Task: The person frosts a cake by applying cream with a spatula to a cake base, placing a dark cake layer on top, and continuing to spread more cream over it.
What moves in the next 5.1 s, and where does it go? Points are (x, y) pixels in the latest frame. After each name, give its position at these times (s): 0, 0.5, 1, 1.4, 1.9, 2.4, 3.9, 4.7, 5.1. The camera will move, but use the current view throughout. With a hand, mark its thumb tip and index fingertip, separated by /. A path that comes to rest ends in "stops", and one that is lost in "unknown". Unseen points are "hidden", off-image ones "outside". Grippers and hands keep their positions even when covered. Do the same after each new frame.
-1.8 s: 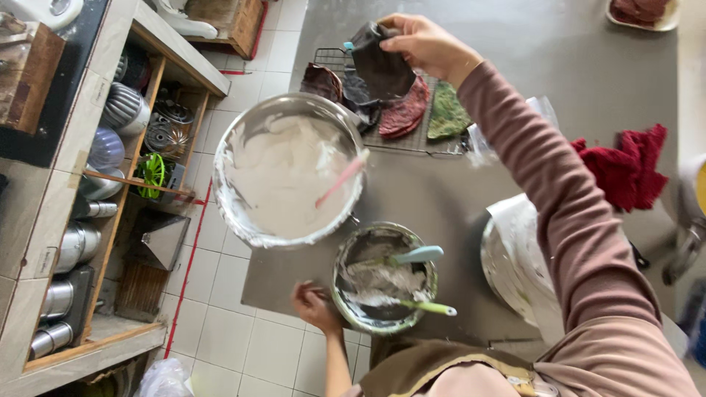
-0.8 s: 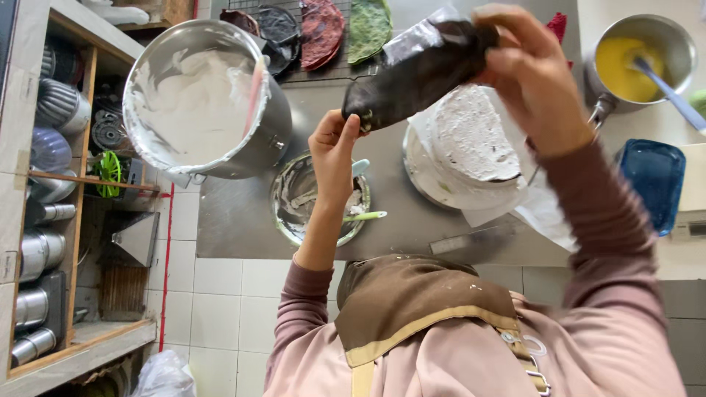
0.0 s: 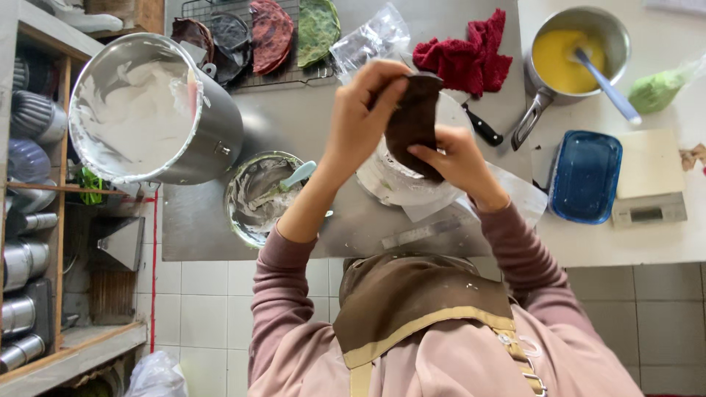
dark half-round cake layer: (414, 125) (402, 114) (393, 128) (402, 124) (403, 122) (403, 123) (426, 130) (422, 130) (415, 130)
round metal cake turntable: (406, 165) (406, 165) (406, 165) (406, 165) (406, 165) (406, 165) (407, 140) stops
half-round frosted cake on parchment: (399, 154) (399, 154) (399, 154) (399, 154) (399, 154) (399, 154) (423, 133) (421, 133) (415, 133)
left hand: (404, 84)/(406, 78) (381, 61)/(379, 62) (374, 80)/(374, 76) (387, 73)/(386, 68) (388, 71)/(386, 67) (388, 65)/(384, 61) (413, 143)/(397, 114) (399, 152)/(382, 124) (392, 169)/(379, 140)
right hand: (411, 150)/(408, 136) (427, 149)/(426, 145) (414, 158)/(422, 151) (429, 147)/(440, 143) (433, 146)/(450, 139) (434, 154)/(463, 143) (400, 197)/(393, 197) (432, 189)/(433, 195) (438, 154)/(452, 120)

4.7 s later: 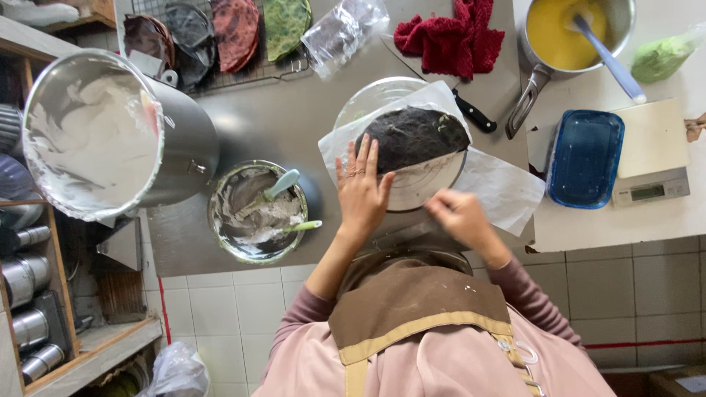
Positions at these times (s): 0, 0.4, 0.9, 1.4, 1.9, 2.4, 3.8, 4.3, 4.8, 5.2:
dark half-round cake layer: (415, 138) (408, 137) (400, 141) (418, 145) stops
blue-handled offset spatula: (272, 192) (272, 192) (272, 192) (272, 192) (272, 192) (272, 192) (272, 192) (272, 192) (257, 212) (421, 167)
green spatula: (297, 227) (297, 227) (297, 227) (282, 242) (268, 232) (305, 241) (495, 205) (296, 239) (298, 234) (301, 229)
round metal cake turntable: (399, 144) (399, 144) (399, 144) (399, 144) (399, 144) (399, 144) (403, 152) (413, 144) (418, 140) (409, 152)
left hand: (392, 171)/(372, 141) (386, 188)/(369, 157) (268, 245)/(239, 238) (224, 268)/(234, 258) (196, 264)/(209, 265) (199, 261)/(212, 266) (338, 198)/(362, 188) (361, 215)/(368, 198) (366, 218)/(370, 200) (364, 218)/(372, 205)
right hand: (429, 205)/(431, 210) (434, 171)/(447, 132) (382, 179)/(374, 148) (299, 250)/(293, 236) (289, 223)/(273, 221) (321, 237)/(314, 233) (494, 228)/(494, 230) (287, 227)/(282, 221) (263, 211)/(249, 204) (414, 204)/(410, 186)

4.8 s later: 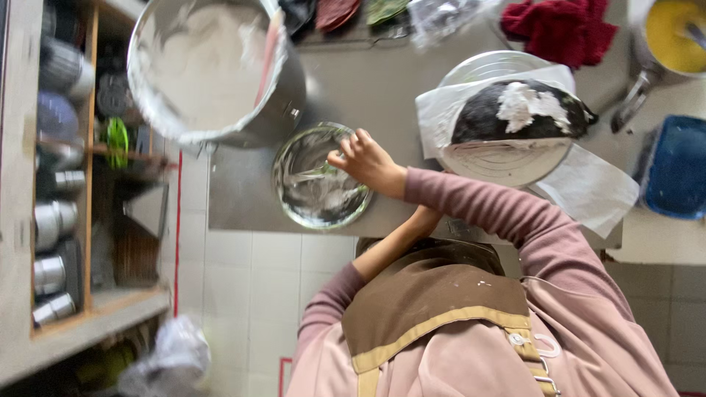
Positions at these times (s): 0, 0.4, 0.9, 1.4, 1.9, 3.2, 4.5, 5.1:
blue-handled offset spatula: (329, 168) (519, 138) (545, 137) (538, 156) (520, 177) (517, 155) (538, 116) (520, 143)
round metal cake turntable: (505, 120) (498, 128) stops
left hand: (441, 187)/(446, 172) (444, 185)/(452, 174) (422, 171)/(444, 165) (427, 174)/(446, 166) (428, 178)/(444, 166) (430, 181)/(439, 169) (438, 181)/(451, 173) (441, 179)/(458, 174)
right hand: (349, 159)/(339, 149) (524, 162)/(521, 145) (570, 164)/(566, 139) (561, 172)/(558, 151) (546, 189)/(543, 169) (548, 163)/(542, 150) (566, 123)/(560, 110) (546, 154)/(543, 144)

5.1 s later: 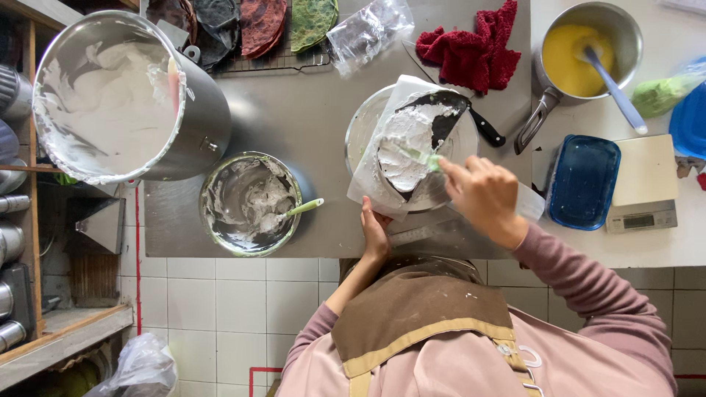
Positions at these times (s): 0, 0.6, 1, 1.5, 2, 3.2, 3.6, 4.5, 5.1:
blue-handled offset spatula: (430, 161) (462, 132) (466, 135) (467, 135) (450, 169) (463, 160) (450, 169) (436, 159) (424, 172)
left hand: (362, 199)/(383, 191) (362, 200)/(385, 194) (362, 200)/(380, 191) (360, 200)/(378, 190) (357, 200)/(370, 189) (352, 200)/(375, 185) (344, 200)/(370, 186) stops
right hand: (446, 174)/(443, 165) (475, 147)/(474, 134) (479, 146)/(479, 131) (480, 149)/(480, 141) (468, 181)/(470, 172) (478, 173)/(482, 164) (458, 188)/(460, 182) (453, 172)/(455, 164) (437, 177)/(438, 173)

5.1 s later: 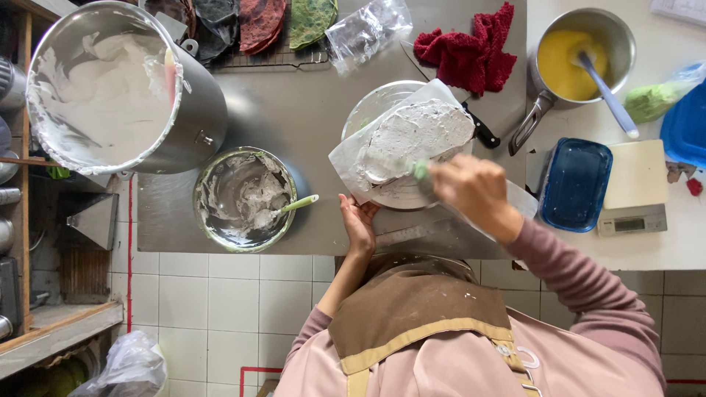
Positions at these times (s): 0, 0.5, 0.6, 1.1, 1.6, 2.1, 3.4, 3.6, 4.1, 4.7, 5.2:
blue-handled offset spatula: (419, 170) (466, 141) (446, 165) (475, 147) (441, 134) (503, 83) (407, 96) (392, 110) (376, 146) (381, 207) (498, 127)
right hand: (432, 174)/(434, 170) (474, 155)/(479, 148) (461, 177)/(464, 175) (486, 158)/(492, 153) (452, 145)/(457, 144) (519, 82)/(525, 65) (423, 85)/(429, 80) (408, 99)/(418, 93) (392, 126)/(393, 125) (387, 183)/(389, 176) (501, 146)/(506, 133)

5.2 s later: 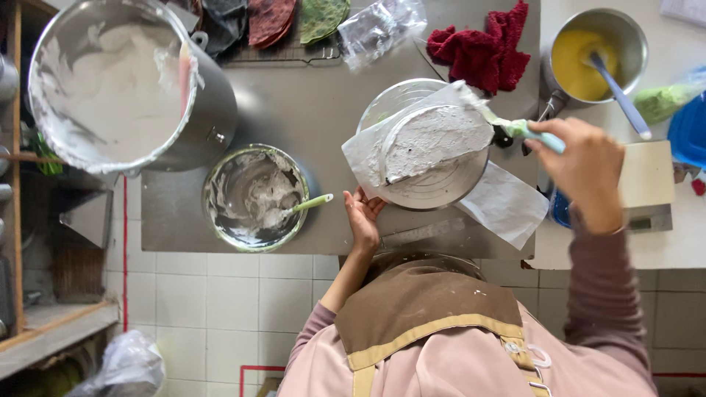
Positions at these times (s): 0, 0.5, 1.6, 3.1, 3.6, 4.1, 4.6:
blue-handled offset spatula: (516, 128) (495, 171) (445, 174) (441, 169) (359, 133) hidden hidden
round metal cake turntable: (422, 144) (420, 144) (417, 141) (418, 143) (407, 146) stops
left hand: (345, 193)/(369, 177) (343, 195)/(368, 179) (349, 194)/(370, 179) (351, 195)/(374, 181) (358, 195)/(389, 182) (354, 197)/(382, 183) (345, 199)/(368, 178)
right hand: (519, 147)/(524, 134) (498, 193)/(502, 181) (462, 186)/(469, 179) (453, 185)/(455, 173) (393, 120)/(392, 116) (398, 133)/(400, 133) (403, 150)/(401, 145)

